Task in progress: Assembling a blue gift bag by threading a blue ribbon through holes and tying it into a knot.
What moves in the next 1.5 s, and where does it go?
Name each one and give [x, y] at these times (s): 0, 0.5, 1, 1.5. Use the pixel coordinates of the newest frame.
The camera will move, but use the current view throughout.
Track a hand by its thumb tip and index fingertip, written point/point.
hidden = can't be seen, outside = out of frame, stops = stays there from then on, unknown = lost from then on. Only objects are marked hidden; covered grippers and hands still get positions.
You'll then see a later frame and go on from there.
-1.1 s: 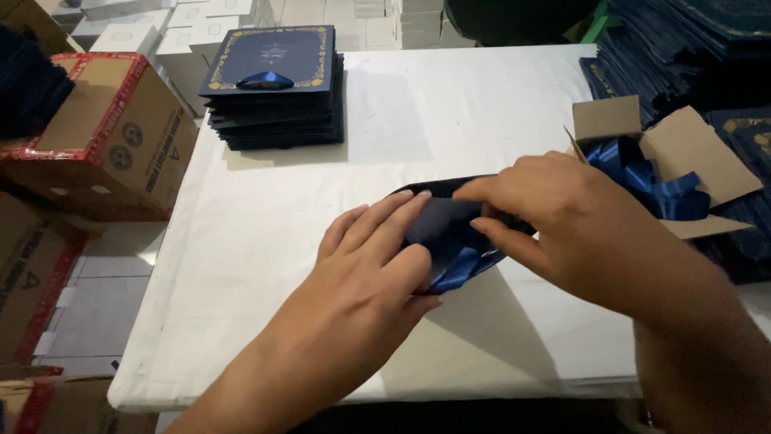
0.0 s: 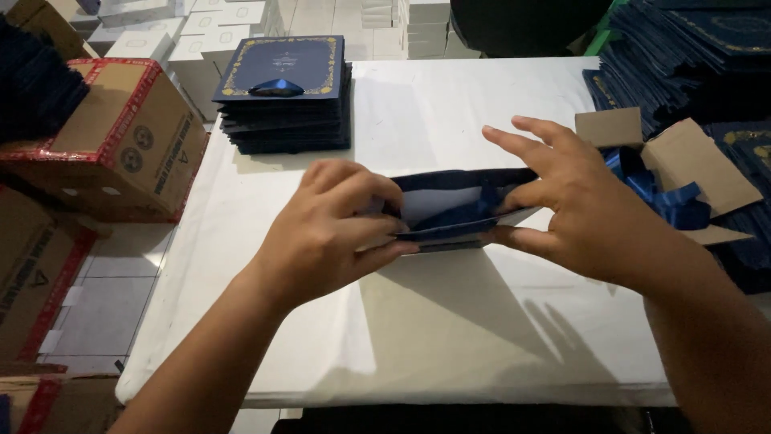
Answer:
navy gift bag with gold trim and blue ribbon handles: [448, 212] [442, 209] [430, 150] [257, 23]
left hand: [414, 246]/[399, 227] [396, 209]/[393, 205] [389, 173]/[345, 117] [390, 214]/[376, 216]
right hand: [491, 243]/[492, 225] [498, 221]/[504, 182] [498, 182]/[485, 149] [313, 51]/[283, 28]

